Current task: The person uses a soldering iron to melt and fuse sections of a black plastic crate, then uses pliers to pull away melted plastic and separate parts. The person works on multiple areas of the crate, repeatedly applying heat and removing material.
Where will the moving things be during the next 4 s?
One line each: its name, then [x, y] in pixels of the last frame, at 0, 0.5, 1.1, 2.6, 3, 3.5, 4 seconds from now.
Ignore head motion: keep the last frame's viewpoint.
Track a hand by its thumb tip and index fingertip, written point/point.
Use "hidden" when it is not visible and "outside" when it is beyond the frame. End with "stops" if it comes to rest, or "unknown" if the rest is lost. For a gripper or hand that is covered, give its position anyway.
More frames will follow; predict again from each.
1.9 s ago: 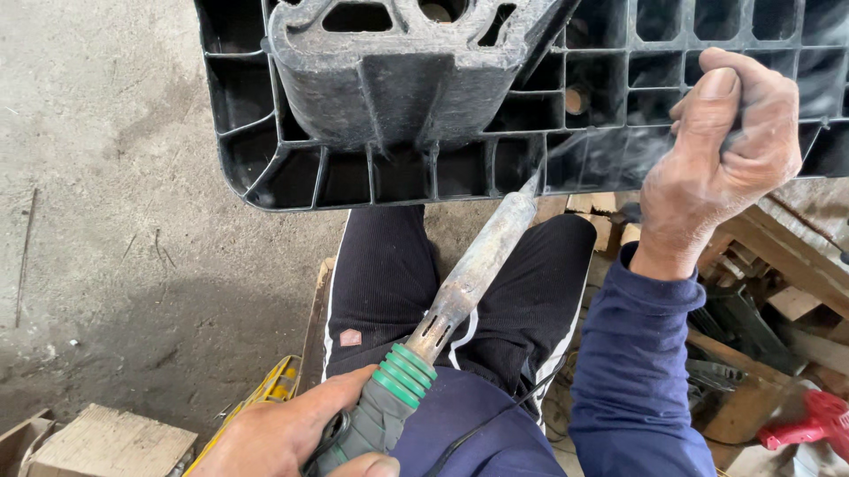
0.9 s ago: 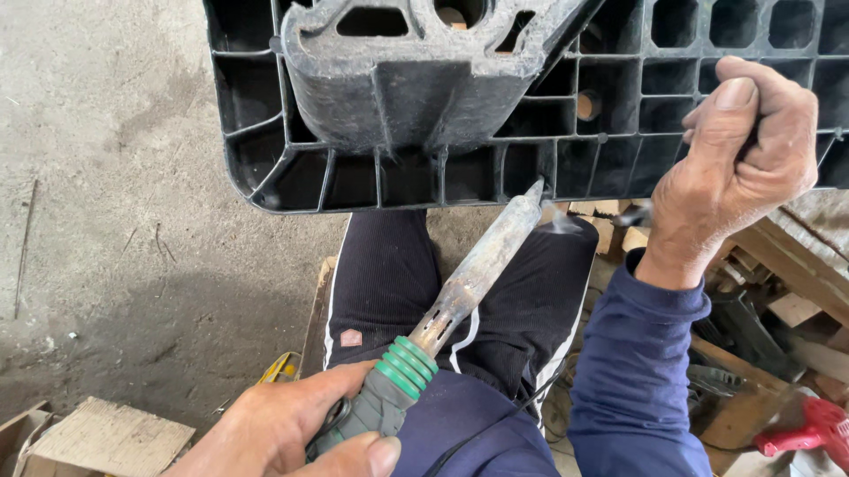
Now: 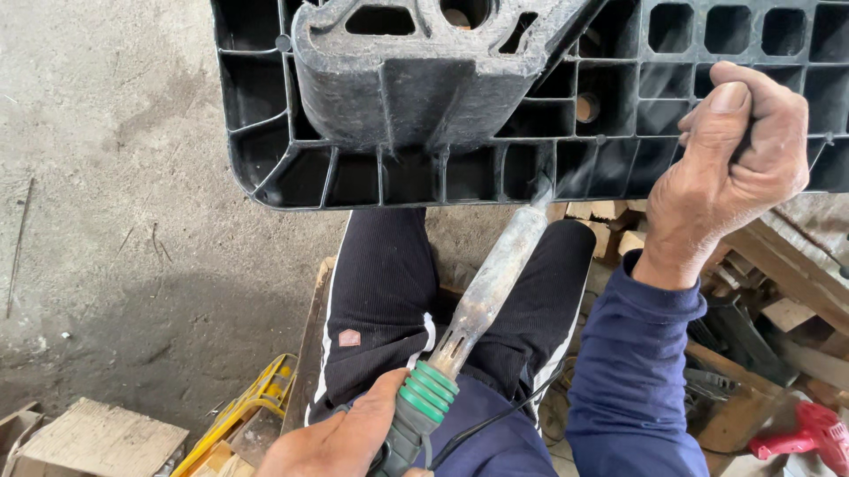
soldering iron with green handle: [446, 358] [449, 331] [453, 340] [425, 331] [436, 342] [418, 346] [585, 322]
left hand: [391, 412]/[402, 381] [415, 433]/[419, 352] [423, 433]/[415, 346] [370, 432]/[401, 365] [387, 443]/[403, 363] [386, 451]/[384, 351] [550, 411]/[526, 320]
right hand: [735, 83]/[712, 88] [751, 90]/[726, 82] [748, 90]/[723, 89] [741, 94]/[717, 89] [744, 96]/[719, 90] [775, 109]/[749, 100] [561, 389]/[548, 314]

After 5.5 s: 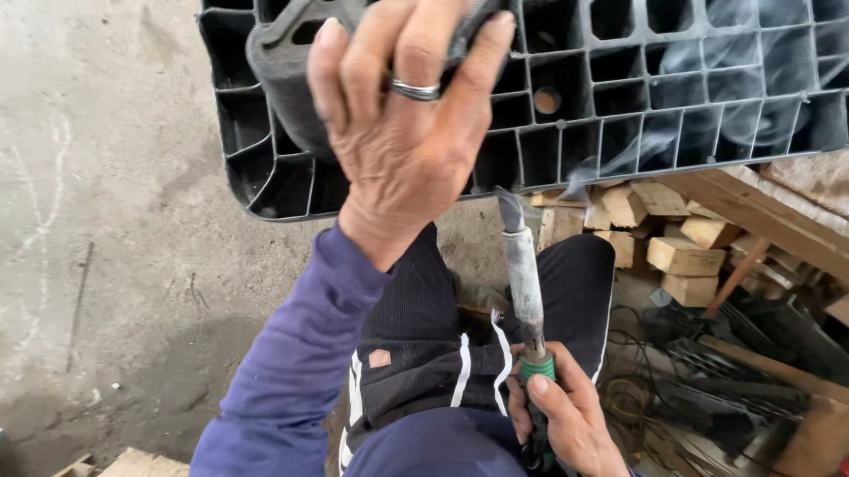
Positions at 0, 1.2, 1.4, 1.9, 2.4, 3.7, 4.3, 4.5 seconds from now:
soldering iron with green handle: [535, 344] [525, 331] [524, 325] [518, 324] [515, 316] [580, 329] [685, 231] [710, 204]
left hand: [483, 49]/outside [436, 7]/outside [411, 28]/outside [410, 150]/[424, 122] [422, 156]/[432, 137] [414, 157]/[423, 132] [448, 92]/[331, 44] [428, 113]/[321, 61]
right hand: [538, 381]/[517, 359] [536, 351]/[502, 343] [535, 354]/[506, 341] [528, 352]/[505, 335] [530, 341]/[498, 322] [629, 332]/[560, 340] [773, 223]/[672, 295] [799, 182]/[702, 268]

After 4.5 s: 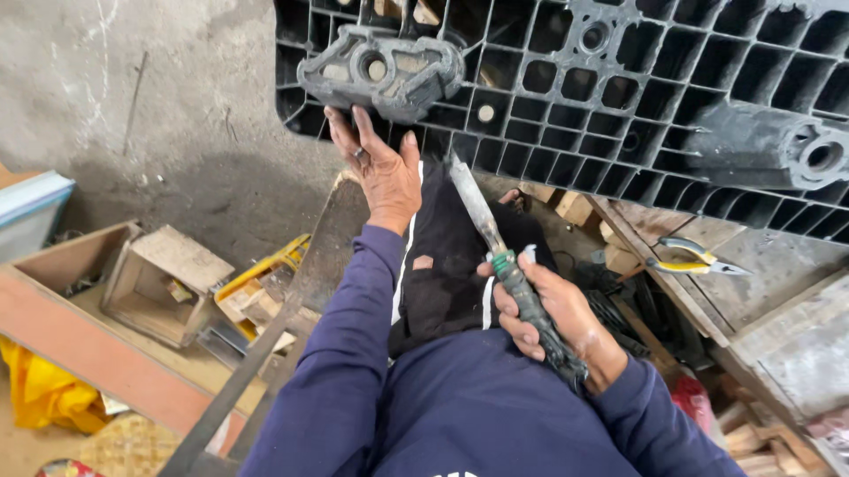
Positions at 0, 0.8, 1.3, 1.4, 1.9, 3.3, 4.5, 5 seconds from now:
soldering iron with green handle: [497, 246] [505, 254] [505, 248] [507, 248] [509, 248] [511, 243] [559, 259] [573, 225]
left hand: [412, 133]/[353, 104] [418, 134]/[360, 110] [419, 136]/[360, 113] [418, 136]/[361, 113] [419, 137]/[362, 115] [423, 139]/[365, 115] [431, 144]/[373, 121] [417, 157]/[385, 120]
right hand: [530, 252]/[483, 270] [537, 258]/[491, 282] [539, 252]/[492, 278] [540, 250]/[492, 277] [542, 251]/[495, 278] [547, 247]/[503, 275] [589, 277]/[563, 284] [598, 259]/[585, 214]

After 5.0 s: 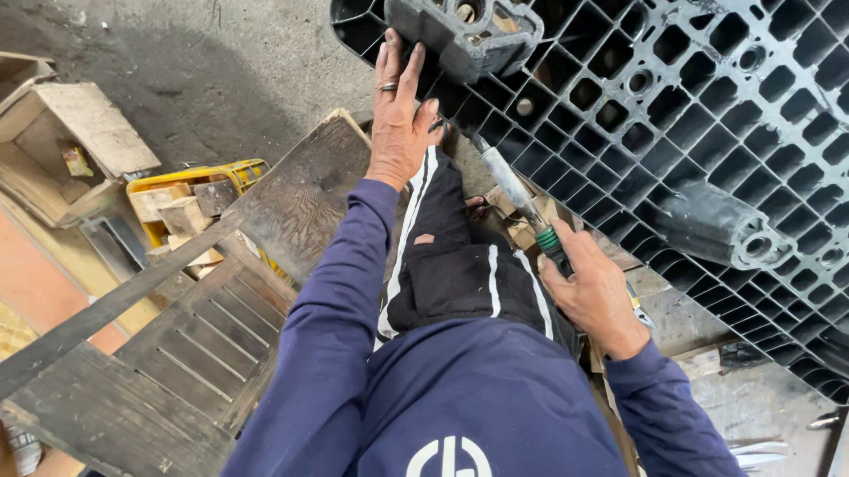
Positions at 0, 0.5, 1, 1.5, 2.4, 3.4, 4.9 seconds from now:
soldering iron with green handle: [540, 225] [540, 227] [535, 228] [523, 227] [545, 226] [545, 219] [495, 230]
left hand: [428, 103]/[420, 47] [498, 246]/[499, 252] [542, 263]/[544, 291] [536, 261]/[541, 288] [547, 260]/[555, 276] [556, 247]/[567, 264] [592, 94]/[600, 69]
right hand: [547, 263]/[554, 220] [551, 259]/[558, 218] [539, 267]/[552, 224] [538, 274]/[544, 233] [549, 284]/[568, 222] [576, 276]/[567, 222] [517, 268]/[489, 249]

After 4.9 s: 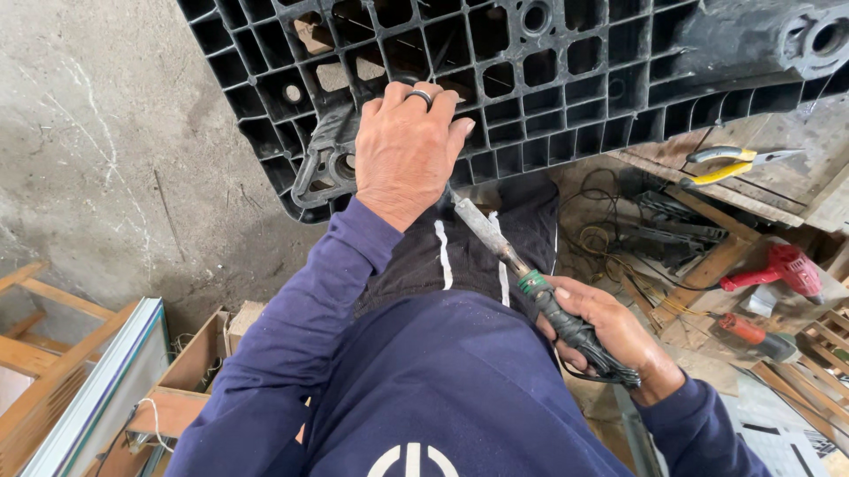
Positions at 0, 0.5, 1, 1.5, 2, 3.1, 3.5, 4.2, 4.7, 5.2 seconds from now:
soldering iron with green handle: [519, 268] [517, 251] [522, 254] [518, 251] [520, 256] [519, 253] [520, 259] [518, 247] [520, 266] [524, 267]
right hand: [563, 291]/[531, 279] [559, 271]/[526, 264] [565, 271]/[533, 272] [558, 266]/[535, 287] [562, 272]/[539, 292] [559, 268]/[552, 307] [560, 273]/[552, 312] [560, 261]/[539, 286] [560, 282]/[533, 298] [541, 313]/[541, 260]

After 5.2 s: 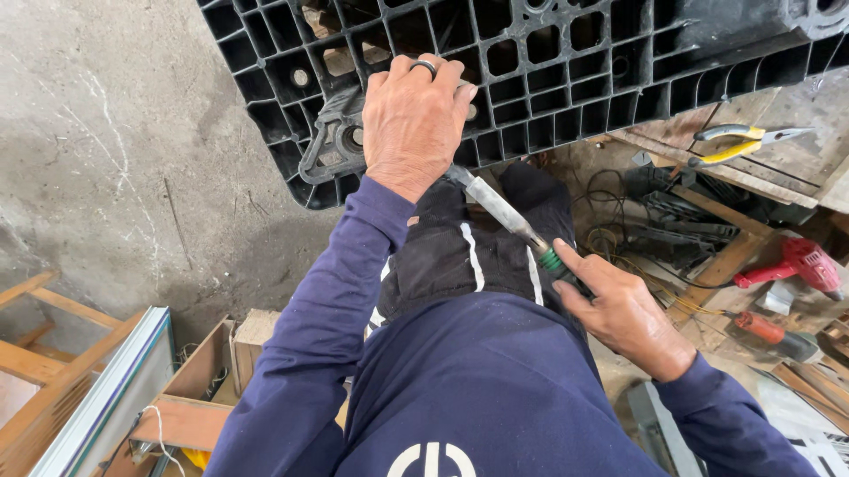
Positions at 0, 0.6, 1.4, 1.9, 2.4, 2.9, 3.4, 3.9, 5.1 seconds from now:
soldering iron with green handle: [539, 245] [527, 244] [539, 238] [531, 241] [526, 265] [514, 265] [531, 247] [535, 237] [520, 254]
left hand: [472, 87]/[454, 73] [474, 86]/[453, 72] [473, 85]/[456, 73] [475, 87]/[459, 72] [487, 94]/[473, 71] [488, 98]/[474, 74] [486, 93]/[471, 69] [481, 89]/[468, 67] [483, 85]/[468, 61]
right hand: [558, 290]/[555, 238] [548, 287]/[543, 239] [558, 281]/[556, 231] [547, 276]/[551, 235] [541, 303]/[545, 265] [531, 295]/[525, 266] [568, 266]/[537, 271] [572, 249]/[555, 273] [532, 299]/[539, 248]

